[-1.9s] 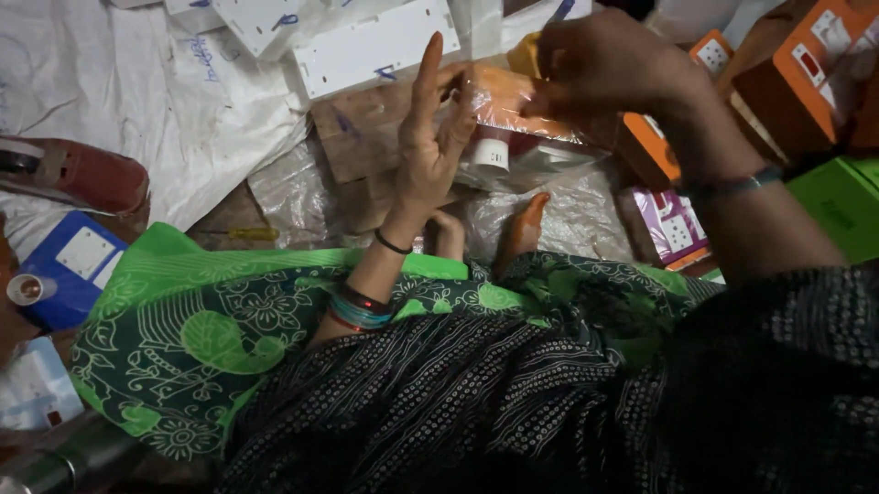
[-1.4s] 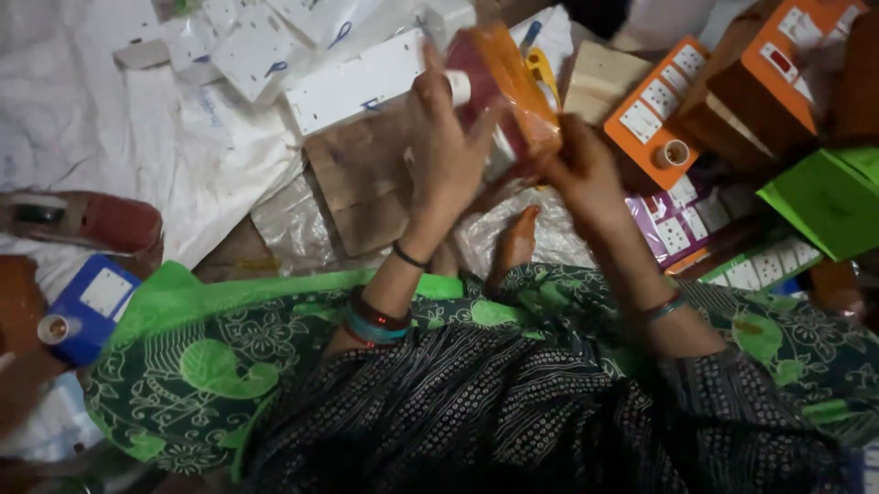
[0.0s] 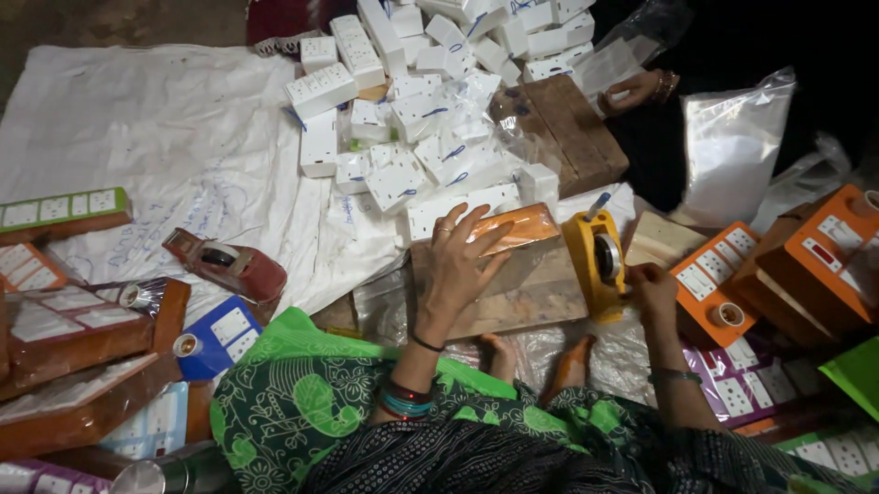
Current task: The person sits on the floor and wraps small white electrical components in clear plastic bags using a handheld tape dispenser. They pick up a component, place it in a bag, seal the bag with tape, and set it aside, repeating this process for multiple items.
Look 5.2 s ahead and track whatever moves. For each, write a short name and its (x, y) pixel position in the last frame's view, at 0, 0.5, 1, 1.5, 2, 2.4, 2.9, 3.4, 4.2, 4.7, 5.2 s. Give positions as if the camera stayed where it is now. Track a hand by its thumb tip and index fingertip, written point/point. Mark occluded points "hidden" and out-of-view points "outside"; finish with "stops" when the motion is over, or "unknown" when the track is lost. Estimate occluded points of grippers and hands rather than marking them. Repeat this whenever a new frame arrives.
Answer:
red and orange wooden switchboard in clear plastic: (505, 233) (505, 230) (508, 231) (492, 247) (507, 237) (504, 223) (512, 225) (513, 228) (525, 232) (537, 264) (529, 295)
left hand: (505, 254)/(507, 225) (506, 251)/(504, 225) (516, 255)/(478, 202) (514, 253)/(483, 210) (519, 253)/(505, 215) (514, 249)/(511, 224) (515, 256)/(516, 234) (516, 256)/(515, 233) (538, 249)/(500, 214) (532, 294)/(533, 235) (535, 369)/(540, 319)
right hand: (626, 265)/(624, 268) (622, 309)/(615, 308) (626, 275)/(628, 277) (510, 209)/(509, 219) (516, 215)/(529, 211) (528, 225)/(533, 219) (543, 230)/(537, 257) (533, 244)/(531, 253) (527, 294)/(526, 299) (576, 291)/(556, 303) (571, 313)/(552, 308)

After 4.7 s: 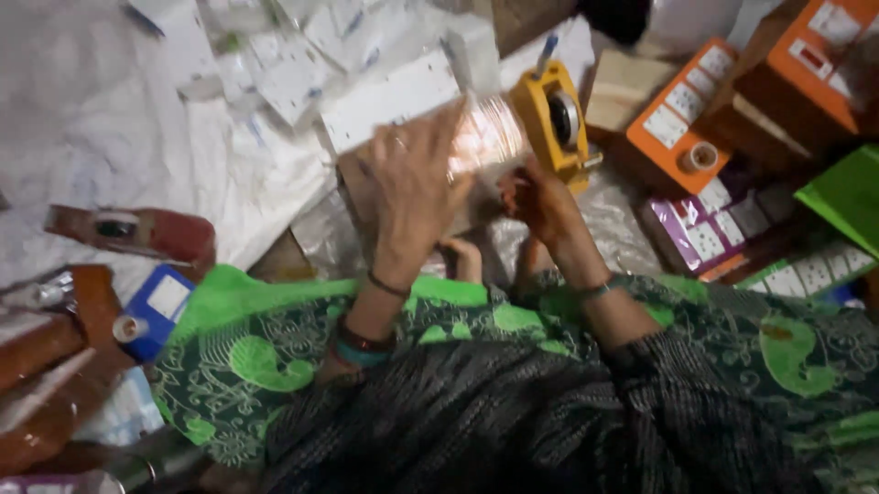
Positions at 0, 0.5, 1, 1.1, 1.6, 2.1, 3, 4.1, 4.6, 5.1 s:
red and orange wooden switchboard in clear plastic: (474, 140) (474, 178) (461, 170) (454, 168) (453, 168) (496, 148) hidden hidden hidden (26, 146)
long white socket box in clear plastic: (387, 102) (387, 102) (387, 102) (387, 102) (387, 102) (387, 102) (387, 102) (387, 102) (379, 72) (388, 35)
left hand: (470, 178)/(453, 107) (492, 254)/(488, 202) (438, 192)/(417, 172) (421, 184)/(412, 174) (420, 184)/(416, 177) (445, 159)/(456, 163) (60, 148)/(93, 150) unknown
right hand: (526, 161)/(508, 179) (524, 186)/(505, 185) (506, 185)/(498, 181) (494, 195)/(486, 186) (466, 211)/(476, 183) (520, 172)/(515, 158) (541, 151)/(528, 148) (462, 178)/(457, 178) (544, 287)/(505, 289) (613, 325)/(572, 347)

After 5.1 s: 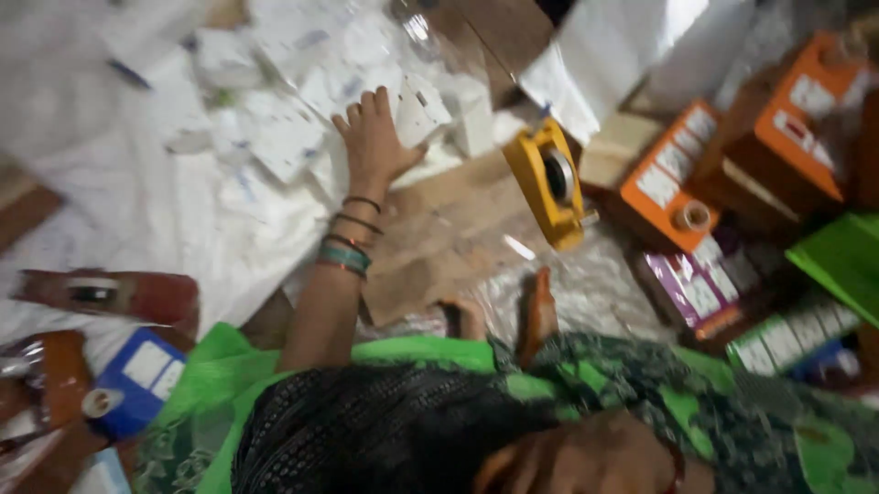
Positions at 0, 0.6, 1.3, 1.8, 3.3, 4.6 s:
long white socket box in clear plastic: (385, 126) (636, 321) (587, 266) (604, 281) (530, 318) (510, 297)
left hand: (426, 145)/(381, 91) (646, 275)/(641, 184) (538, 262)/(517, 211) (532, 279)/(518, 226) (486, 300)/(506, 279) (458, 246)/(407, 196)
right hand: outside (639, 302)/(632, 266) (562, 283)/(599, 219) (569, 297)/(587, 235) (551, 336)/(511, 279) (495, 308)/(521, 240)

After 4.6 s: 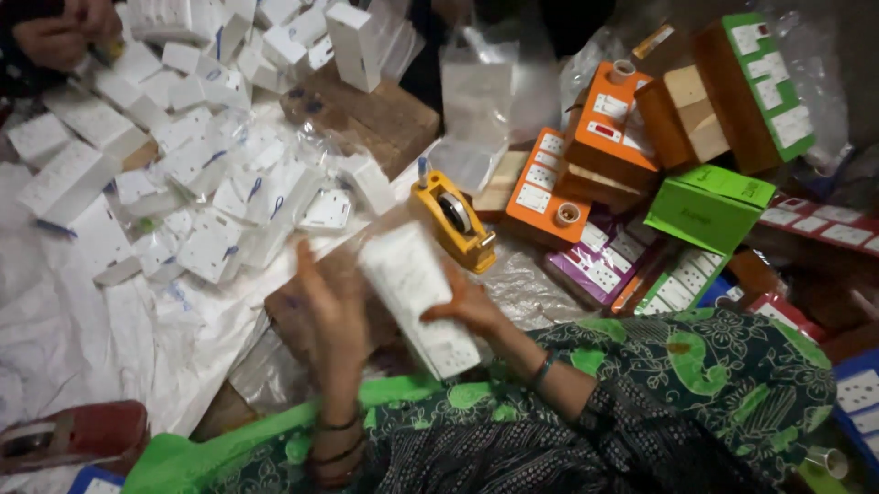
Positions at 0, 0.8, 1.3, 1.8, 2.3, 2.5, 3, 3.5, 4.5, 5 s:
long white socket box in clear plastic: (419, 299) (410, 271) (401, 286) (403, 290) (457, 279) (468, 288) (370, 280) (389, 280) (391, 280) (399, 291)
left hand: (350, 262)/(303, 238) (395, 308)/(392, 260) (360, 345)/(350, 300) (343, 322)/(338, 316) (447, 340)/(394, 264) (472, 328)/(438, 264) (361, 292)/(359, 277) (388, 294)/(385, 277) (405, 297)/(368, 264) (422, 305)/(398, 263)
right hand: (423, 321)/(431, 259) (474, 241)/(486, 217) (465, 226)/(468, 206) (462, 230)/(467, 195) (504, 226)/(523, 178) (488, 261)/(504, 199) (453, 277)/(435, 222) (426, 296)/(417, 246) (483, 240)/(485, 187) (462, 240)/(459, 219)

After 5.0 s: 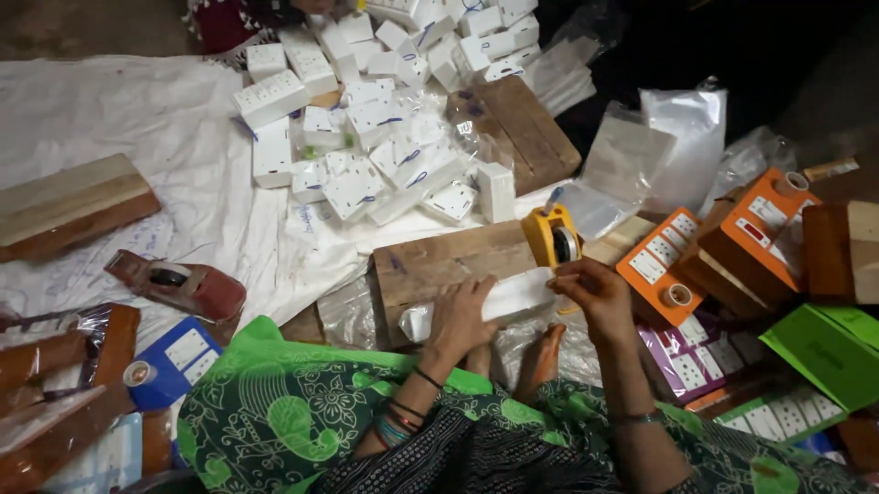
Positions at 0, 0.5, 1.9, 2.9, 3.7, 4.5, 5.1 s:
long white socket box in clear plastic: (483, 302) (565, 301) (598, 306) (623, 302) (663, 305) (598, 295) (470, 273)
left hand: (497, 324)/(492, 277) (489, 301)/(488, 291) (502, 297)/(503, 287) (572, 297)/(574, 266) (536, 280)/(532, 265) (544, 274)/(545, 268) (471, 268)/(467, 268)
right hand: (563, 282)/(567, 263) (649, 270)/(653, 266) (712, 266)/(716, 265) (712, 264)/(717, 261) (796, 280)/(798, 278) (684, 262)/(693, 258) (548, 226)/(552, 214)

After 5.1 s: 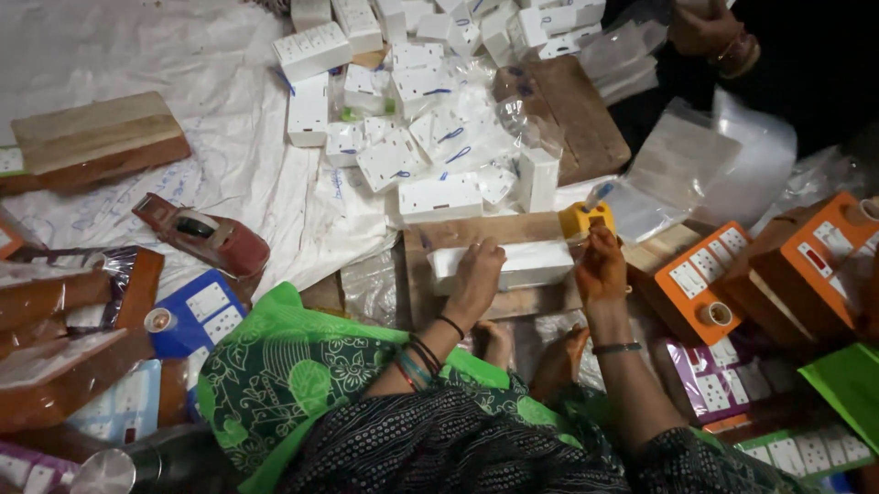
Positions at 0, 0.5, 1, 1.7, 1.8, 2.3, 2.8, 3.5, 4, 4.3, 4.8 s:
left hand: (503, 261)/(500, 260) (496, 277)/(499, 277) (503, 262)/(497, 257) (488, 281)/(487, 271) (481, 277)/(483, 270) (489, 267)/(490, 259) (493, 272)/(499, 258) stops
right hand: (593, 228)/(599, 215) (645, 249)/(660, 249) (525, 262)/(526, 250) (524, 256)/(524, 253) (521, 257)/(522, 254) (579, 241)/(581, 235) unknown

